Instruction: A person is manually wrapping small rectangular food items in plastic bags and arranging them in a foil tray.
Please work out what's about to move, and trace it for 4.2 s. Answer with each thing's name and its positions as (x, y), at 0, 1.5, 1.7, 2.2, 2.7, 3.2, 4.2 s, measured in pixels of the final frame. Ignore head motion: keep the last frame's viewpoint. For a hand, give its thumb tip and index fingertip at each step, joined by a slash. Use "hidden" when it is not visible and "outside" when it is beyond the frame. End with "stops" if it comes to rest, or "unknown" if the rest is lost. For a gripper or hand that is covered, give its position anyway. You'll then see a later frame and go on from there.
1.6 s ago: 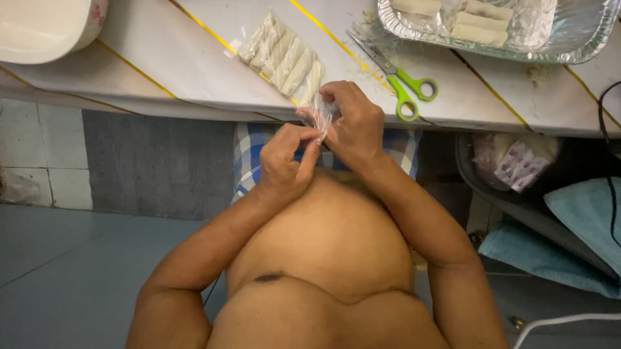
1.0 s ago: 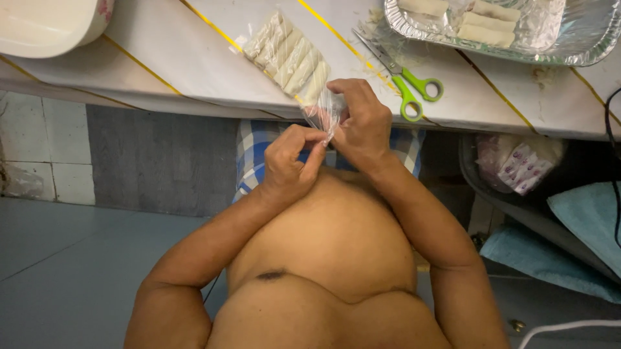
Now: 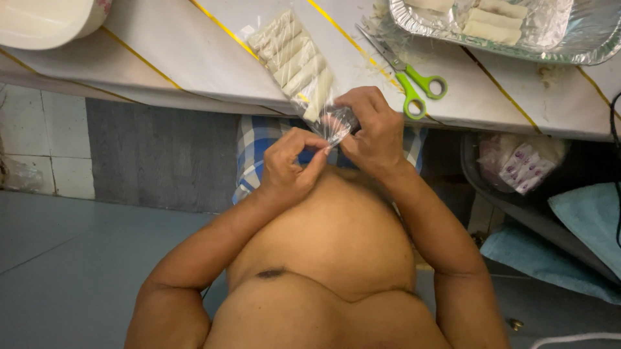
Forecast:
clear plastic bag of spring rolls: (295, 65) (292, 65) (293, 64) (292, 64) (294, 64) (297, 56) (298, 41)
left hand: (328, 148)/(326, 147) (329, 154)/(327, 153) (330, 152)/(326, 151) (333, 155)/(329, 151) (315, 113)/(301, 95) (318, 89)/(297, 64) outside
right hand: (327, 114)/(335, 103) (304, 101)/(328, 99) (319, 96)/(333, 94) (321, 92)/(335, 93) (333, 94)/(350, 101) (349, 78)/(350, 72) (343, 71)/(347, 21)

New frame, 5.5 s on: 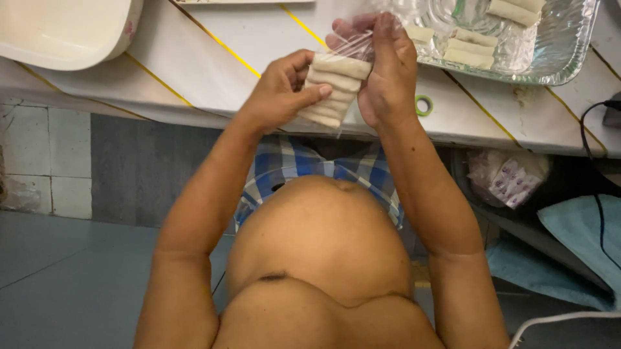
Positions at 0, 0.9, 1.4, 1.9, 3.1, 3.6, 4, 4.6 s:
clear plastic bag of spring rolls: (333, 87) (340, 107) (333, 108) (336, 114) (328, 110) (327, 109) (332, 108) (337, 102)
left hand: (331, 90)/(333, 72) (338, 110)/(346, 90) (333, 107)/(340, 85) (332, 103)/(347, 82) (312, 94)/(326, 80) (313, 85)/(327, 80) (310, 75)/(329, 74) (320, 99)/(317, 78)
right hand: (386, 16)/(358, 23) (371, 29)/(353, 34) (351, 64)/(357, 63) (361, 46)/(360, 73) (393, 62)/(402, 33) (361, 78)/(338, 66) (352, 79)/(344, 75) (360, 75)/(351, 77)

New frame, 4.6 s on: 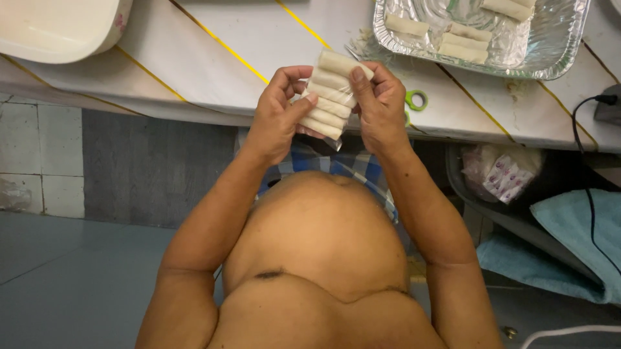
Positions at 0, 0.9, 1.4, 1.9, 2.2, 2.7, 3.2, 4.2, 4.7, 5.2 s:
clear plastic bag of spring rolls: (333, 97) (355, 97) (364, 99) (338, 102) (317, 103) (296, 97) (292, 91) (292, 75) (298, 79) (299, 82)
left hand: (316, 94)/(313, 73) (325, 100)/(331, 87) (329, 107)/(322, 110) (354, 114)/(335, 82) (306, 75)/(309, 76) (281, 64)/(308, 89) (268, 63)/(300, 90) (262, 51)/(299, 56) (265, 51)/(306, 62) (264, 54)/(307, 62)
right hand: (356, 70)/(347, 72) (388, 60)/(361, 72) (398, 61)/(374, 82) (358, 59)/(353, 72) (354, 65)/(329, 59) (298, 140)/(310, 104) (314, 132)/(313, 125) (338, 112)/(337, 114) (337, 91)/(332, 90) (340, 88)/(324, 92)

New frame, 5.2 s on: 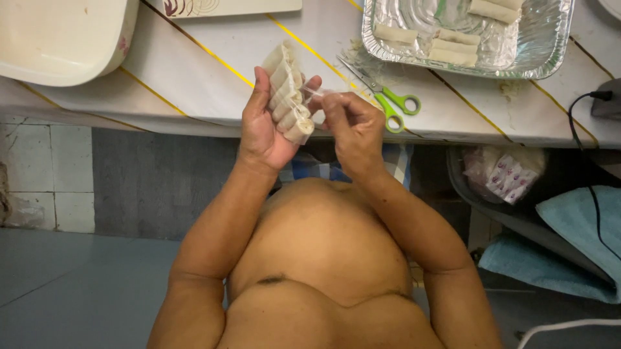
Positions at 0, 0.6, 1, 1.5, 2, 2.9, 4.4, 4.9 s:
clear plastic bag of spring rolls: (290, 94) (290, 92) (286, 89) (288, 79) (291, 83) (315, 84) hidden hidden
left hand: (257, 69)/(298, 74) (261, 69)/(295, 75) (256, 66)/(295, 71) (255, 56)/(300, 64) (257, 55)/(303, 63) (309, 54)/(306, 63) unknown
right hand: (329, 98)/(315, 102) (310, 108)/(320, 100) (332, 109)/(340, 105) (315, 110)/(321, 113) (317, 115)/(322, 116) (345, 109)/(356, 98) (414, 79)/(424, 80) (414, 75)/(424, 74)

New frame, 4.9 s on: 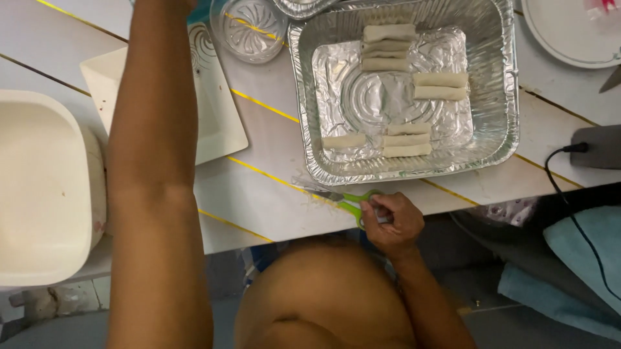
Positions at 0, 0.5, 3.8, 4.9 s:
right hand: (363, 201)/(373, 198) (362, 200)/(372, 195) (382, 202)/(388, 198) (323, 248)/(331, 197)

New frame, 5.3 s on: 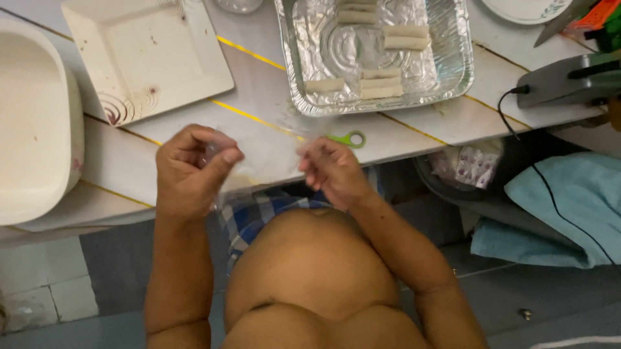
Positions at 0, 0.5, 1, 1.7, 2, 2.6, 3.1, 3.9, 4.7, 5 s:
empty clear plastic bag: (260, 163) (250, 161) (253, 159) (274, 157) (268, 152) (283, 181) (283, 196) (277, 177) (286, 177) (293, 182)
left hand: (238, 151)/(230, 139) (218, 143)/(211, 141) (228, 136)/(220, 138) (237, 129)/(232, 137) (240, 137)/(233, 134) (305, 156)/(297, 134) (290, 148)/(288, 166) (280, 131)/(273, 151) (296, 143)/(289, 149) (299, 144)/(296, 163)
right hand: (312, 147)/(308, 154) (308, 131)/(301, 135) (339, 130)/(282, 137) (320, 130)/(314, 145) (300, 146)/(297, 142) (293, 133)/(301, 153) (296, 138)/(299, 153) (302, 141)/(300, 148) (304, 143)/(298, 144) (308, 144)/(303, 154)

